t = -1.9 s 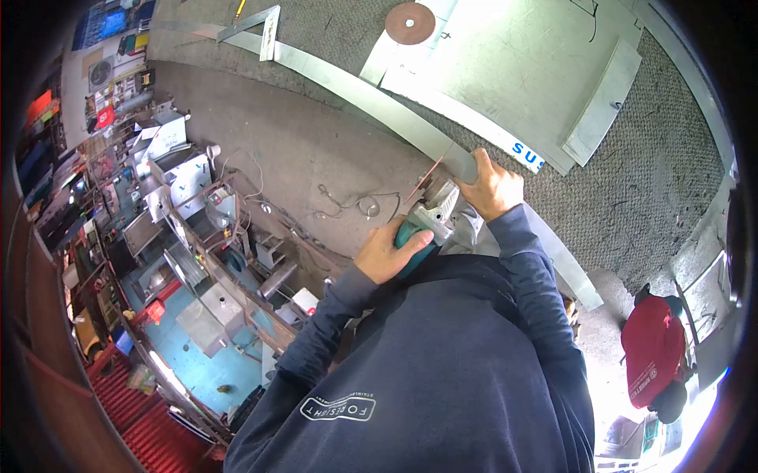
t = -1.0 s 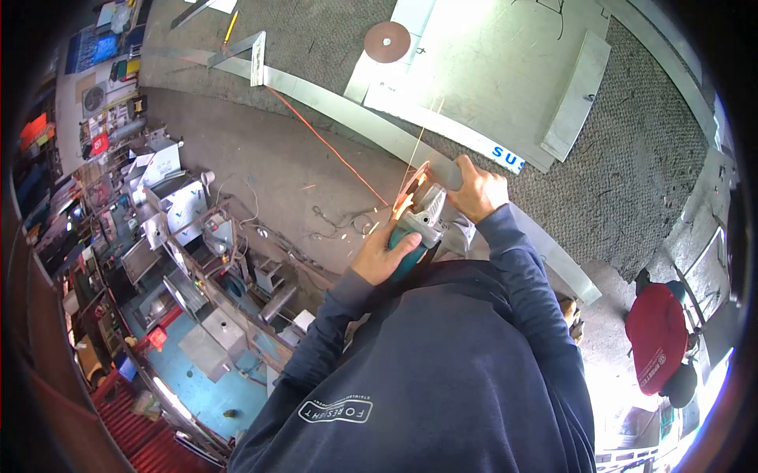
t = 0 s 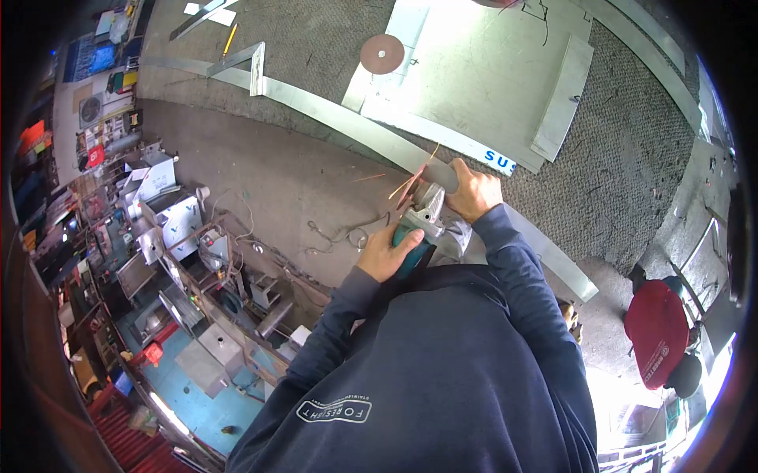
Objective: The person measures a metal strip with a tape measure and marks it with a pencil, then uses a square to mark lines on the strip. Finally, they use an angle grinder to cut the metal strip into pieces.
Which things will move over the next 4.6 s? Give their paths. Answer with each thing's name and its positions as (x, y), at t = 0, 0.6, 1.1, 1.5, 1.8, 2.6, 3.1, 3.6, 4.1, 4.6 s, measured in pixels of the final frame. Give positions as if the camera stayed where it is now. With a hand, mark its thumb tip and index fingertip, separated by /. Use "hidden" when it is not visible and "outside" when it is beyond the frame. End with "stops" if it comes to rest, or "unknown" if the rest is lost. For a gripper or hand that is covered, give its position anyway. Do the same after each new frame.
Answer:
teal angle grinder: (418, 226) (424, 220) (426, 217) (379, 240) (300, 285) (287, 351) (353, 368) (339, 346) (354, 380) (379, 412)
long metal strip: (367, 134) (366, 130) (368, 129) (282, 94) stops
short metal strip: hidden hidden hidden (522, 220) (511, 205) (524, 199) (522, 211) (517, 220) (526, 204) (539, 205)
left hand: (420, 229)/(410, 224) (425, 223)/(417, 212) (426, 220)/(419, 216) (344, 239)/(391, 242) (263, 289)/(325, 272) (252, 346)/(307, 347) (312, 354)/(376, 369) (294, 345)/(361, 342) (304, 390)/(358, 365) (335, 421)/(389, 400)
right hand: (441, 185)/(454, 164) (447, 184)/(453, 164) (454, 185)/(454, 162) (441, 180)/(458, 172) (416, 234)/(448, 201) (410, 285)/(394, 277) (414, 315)/(404, 307) (423, 333)/(415, 328) (425, 359)/(435, 360) (434, 356)/(420, 352)

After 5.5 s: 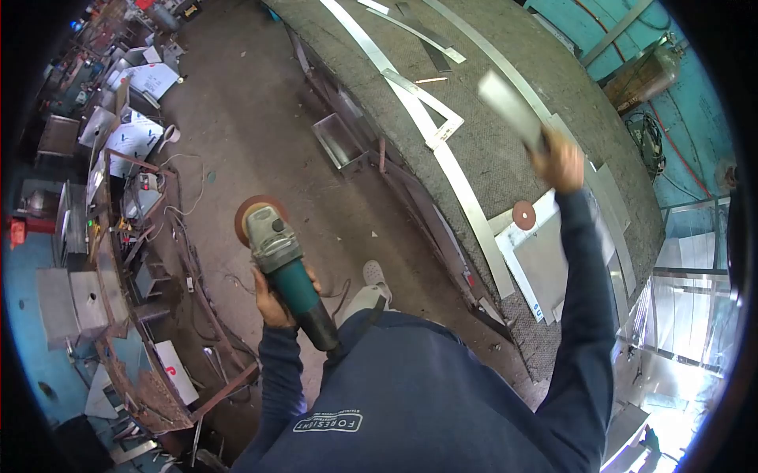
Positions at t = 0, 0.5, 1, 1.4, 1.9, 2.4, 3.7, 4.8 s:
teal angle grinder: (283, 266) (261, 235) (257, 143) (272, 106) (268, 118) (268, 130) (286, 133) (268, 138)
short metal strip: (516, 111) (485, 81) stops
short metal strip: (424, 38) (424, 38) (426, 43) (424, 43) (443, 54) (462, 92) (373, 93) (454, 87)
left hand: (249, 265)/(301, 250) (227, 234)/(272, 222) (230, 136)/(264, 136) (247, 97)/(279, 102) (243, 111)/(275, 115) (243, 122)/(279, 126) (246, 124)/(307, 137) (245, 126)/(282, 135)
right hand: (527, 143)/(543, 115) (470, 116)/(472, 116) (448, 59)/(449, 71) (447, 67)/(445, 69) (470, 81)/(471, 85) (488, 147)/(492, 144) (339, 82)/(338, 90) (474, 108)/(482, 95)

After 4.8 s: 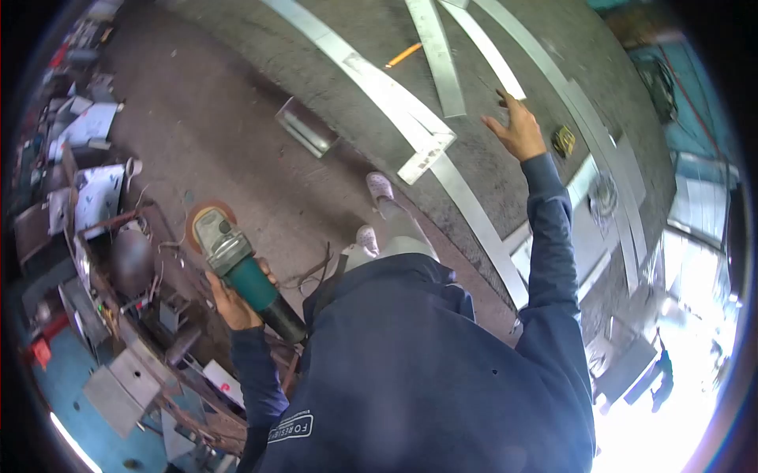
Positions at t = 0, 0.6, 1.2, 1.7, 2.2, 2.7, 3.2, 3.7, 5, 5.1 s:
teal angle grinder: (238, 265) (310, 333) (416, 404) (442, 428) (446, 434) (467, 437) (479, 422) (479, 432) (493, 423) (496, 420)
long metal strip: (409, 128) (428, 150) (489, 227) (483, 252) (509, 273) (457, 324) (456, 317) (468, 319) (479, 326) (478, 327)
left hand: (206, 268)/(250, 247) (282, 338)/(329, 315) (399, 419)/(417, 390) (425, 448)/(442, 416) (430, 450)/(447, 423) (442, 451)/(473, 426) (455, 437)/(483, 412) (460, 454)/(474, 419) (478, 443)/(485, 409) (482, 441)/(487, 404)
right hand: (485, 118)/(495, 94) (503, 280)/(520, 262) (514, 270)/(513, 266) (515, 276)/(504, 265) (552, 308)/(536, 301) (473, 371)/(459, 368) (472, 366)/(457, 363) (482, 368)/(468, 365) (495, 373)/(480, 369) (496, 374)/(481, 370)

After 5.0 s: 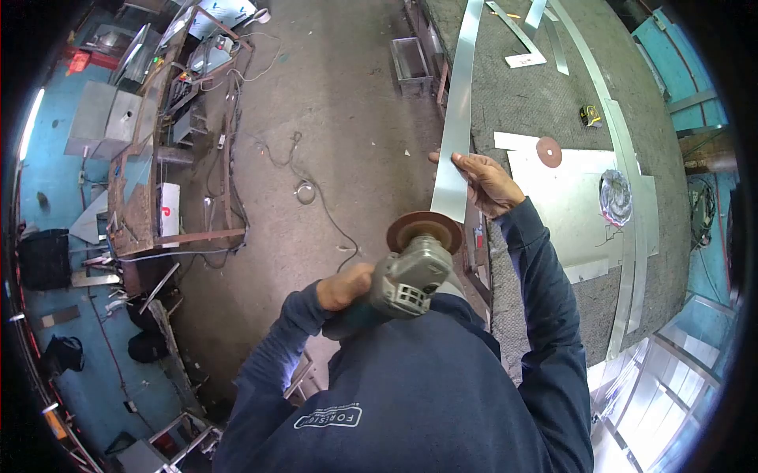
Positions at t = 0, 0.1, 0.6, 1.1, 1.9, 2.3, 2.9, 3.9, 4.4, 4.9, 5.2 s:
teal angle grinder: (399, 287) (408, 282) (328, 264) (400, 296) (352, 248) (383, 202) (436, 131) (474, 100) (478, 48) (481, 42) (500, 42)
long metal strip: (459, 95) (459, 89) (466, 88) (508, 101) (556, 121) (538, 130) (537, 120) (543, 128) (528, 107) (516, 99) (508, 119)
left hand: (361, 275)/(399, 274) (369, 271)/(406, 269) (279, 246)/(346, 263) (397, 311)/(393, 281) (340, 231)/(359, 244) (373, 176)/(392, 202) (432, 104)/(439, 140) (484, 74)/(481, 110) (496, 46)/(482, 40) (497, 54)/(479, 29) (515, 59)/(503, 35)
right hand: (454, 148)/(436, 155) (455, 147)/(437, 155) (480, 130)/(446, 133) unknown

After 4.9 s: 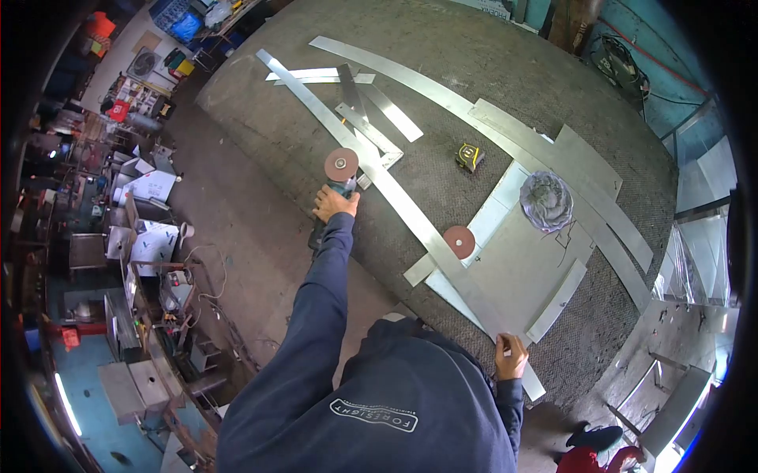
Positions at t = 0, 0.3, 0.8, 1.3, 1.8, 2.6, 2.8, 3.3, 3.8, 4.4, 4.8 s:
long metal strip: (403, 203) (412, 223) stops
yellow and black tape measure: (469, 157) (469, 157) (470, 155) (476, 278) (459, 314) (469, 302) (454, 280) (410, 210) (411, 215) (409, 214) (434, 197)
left hand: (354, 192)/(323, 184) (365, 199)/(339, 187) (484, 165)/(469, 138) (473, 291)/(501, 268) (455, 321)/(483, 316) (475, 321)/(489, 293) (466, 300)/(474, 271) (429, 218)/(420, 200) (427, 223)/(415, 204) (423, 222)/(412, 201) (452, 208)/(439, 188)
right hand: (502, 335)/(504, 333) (510, 342)/(513, 341) (460, 373)/(465, 373) (497, 329)/(487, 315) (477, 324)/(469, 315) (478, 327)/(482, 328) (501, 350)/(501, 350) (540, 398)/(540, 398) (538, 397)/(538, 399) (537, 395)/(538, 396) (537, 343)/(543, 341)

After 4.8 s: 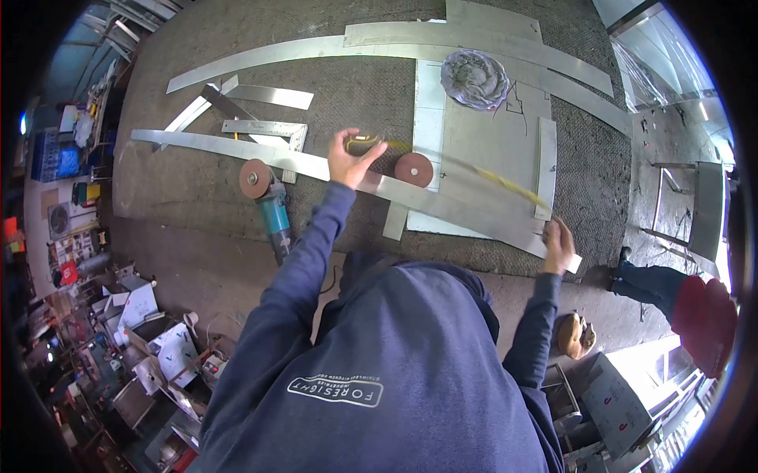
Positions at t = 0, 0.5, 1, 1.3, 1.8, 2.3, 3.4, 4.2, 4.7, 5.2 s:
teal angle grinder: (271, 210) (272, 206) (270, 244) (309, 323) (343, 337) (344, 338) (342, 331) (345, 329) stops
long metal strip: (361, 180) (361, 178) (349, 207) (316, 219) (315, 228) (323, 236) stops
yellow and black tape measure: (362, 144) (351, 129) stops
left hand: (384, 146)/(359, 134) (292, 204)/(252, 211) (276, 238)/(275, 232) (293, 325)/(319, 308) (345, 342)/(340, 328) (349, 342)/(335, 332) (347, 335)/(336, 318) (349, 330)/(341, 318) stops
right hand: (551, 222)/(555, 216) (439, 217)/(444, 191) (412, 279)/(419, 262) (377, 303)/(382, 292) (367, 305)/(369, 296) (360, 321)/(365, 295) (356, 318)/(362, 293) (353, 314)/(362, 294) (354, 313)/(364, 290) (355, 309)/(368, 283)

